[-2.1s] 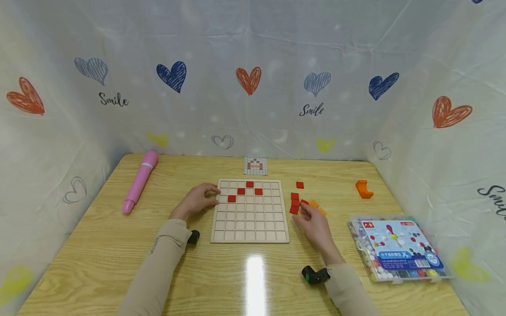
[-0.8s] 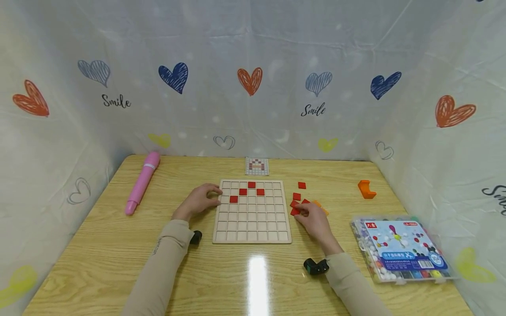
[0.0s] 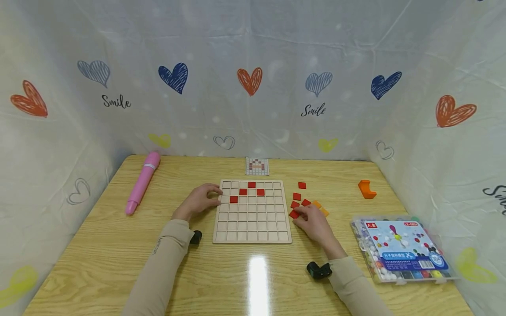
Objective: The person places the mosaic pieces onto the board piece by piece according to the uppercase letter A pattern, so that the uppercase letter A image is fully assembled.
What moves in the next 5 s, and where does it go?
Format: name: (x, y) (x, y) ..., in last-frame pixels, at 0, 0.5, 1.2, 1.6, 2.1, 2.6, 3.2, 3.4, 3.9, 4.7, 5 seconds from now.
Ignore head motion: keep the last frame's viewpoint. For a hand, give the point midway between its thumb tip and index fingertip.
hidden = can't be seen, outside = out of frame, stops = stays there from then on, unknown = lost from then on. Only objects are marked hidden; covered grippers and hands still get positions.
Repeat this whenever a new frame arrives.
red square tile: (293, 214) (293, 215) (288, 204) (268, 193) (243, 197) (233, 206) stops
right hand: (294, 216) (293, 216) (286, 205) (265, 195) (240, 198) (232, 206) (232, 207) (232, 208) (231, 207) (280, 205) (298, 210)

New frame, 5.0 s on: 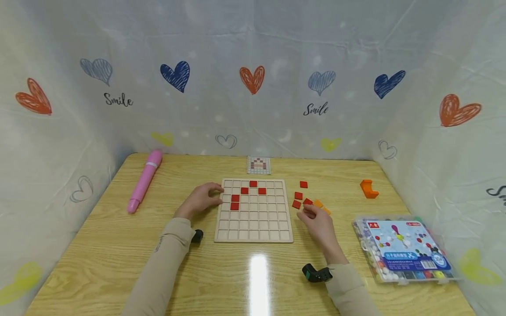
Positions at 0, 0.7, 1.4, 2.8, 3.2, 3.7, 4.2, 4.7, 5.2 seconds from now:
red square tile: (296, 205) (296, 205) (297, 204) (296, 206) (292, 200) (274, 199) (255, 210) (243, 214) (235, 214)
right hand: (299, 210) (300, 202) (296, 203) (295, 206) (289, 200) (271, 200) (253, 210) (241, 214) (235, 215)

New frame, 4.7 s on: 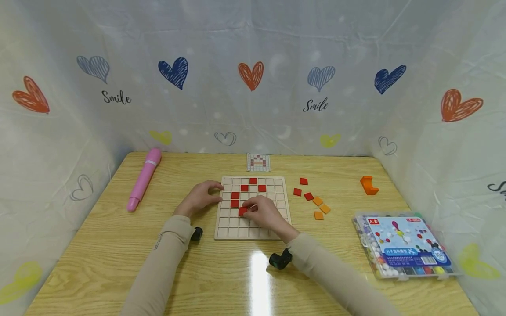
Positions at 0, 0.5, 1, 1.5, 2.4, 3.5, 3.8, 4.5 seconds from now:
right hand: (240, 211) (234, 212) (233, 212) (246, 205) (302, 196) (297, 191) (296, 193) (293, 193)

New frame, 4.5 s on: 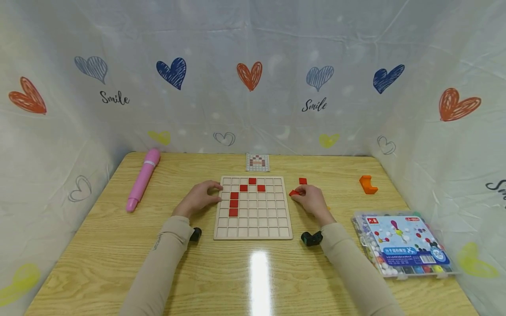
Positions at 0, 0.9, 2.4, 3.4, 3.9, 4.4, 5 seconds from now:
red square tile: (293, 193) (273, 194) stops
red square tile: (309, 193) (309, 193) (309, 193) (309, 193) (312, 187) (307, 188) (300, 200)
right hand: (292, 193) (272, 194) (268, 195) (303, 189) (311, 186) (306, 187) (297, 200)

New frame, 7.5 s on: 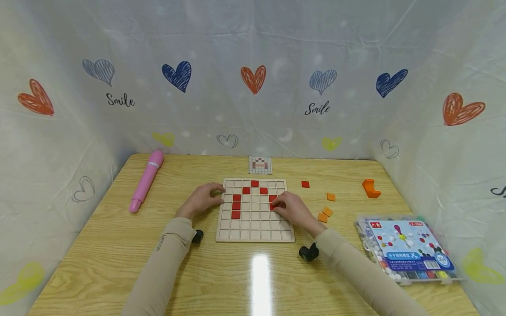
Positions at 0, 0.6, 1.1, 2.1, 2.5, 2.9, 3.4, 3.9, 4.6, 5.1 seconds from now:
red square tile: (305, 184) (305, 184) (306, 184) (303, 186) (303, 187) (301, 188) (293, 194) (280, 207) (274, 214) (274, 215)
right hand: (270, 208) (305, 193) (307, 182) (302, 186) (301, 187) (299, 188) (292, 194) (278, 208) (272, 215) (272, 215)

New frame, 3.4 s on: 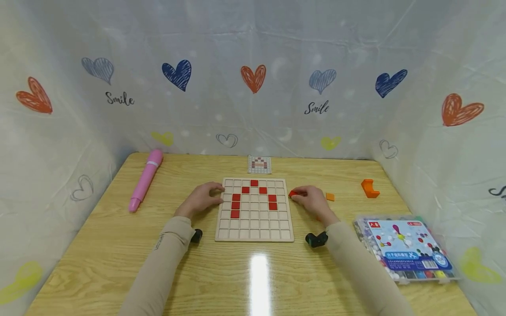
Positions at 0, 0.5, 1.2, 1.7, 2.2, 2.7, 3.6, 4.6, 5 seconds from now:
red square tile: (293, 193) (279, 206) (274, 214) stops
right hand: (291, 193) (277, 207) (271, 214) (271, 215) (271, 216) (273, 214) (325, 214) (310, 219) (309, 220)

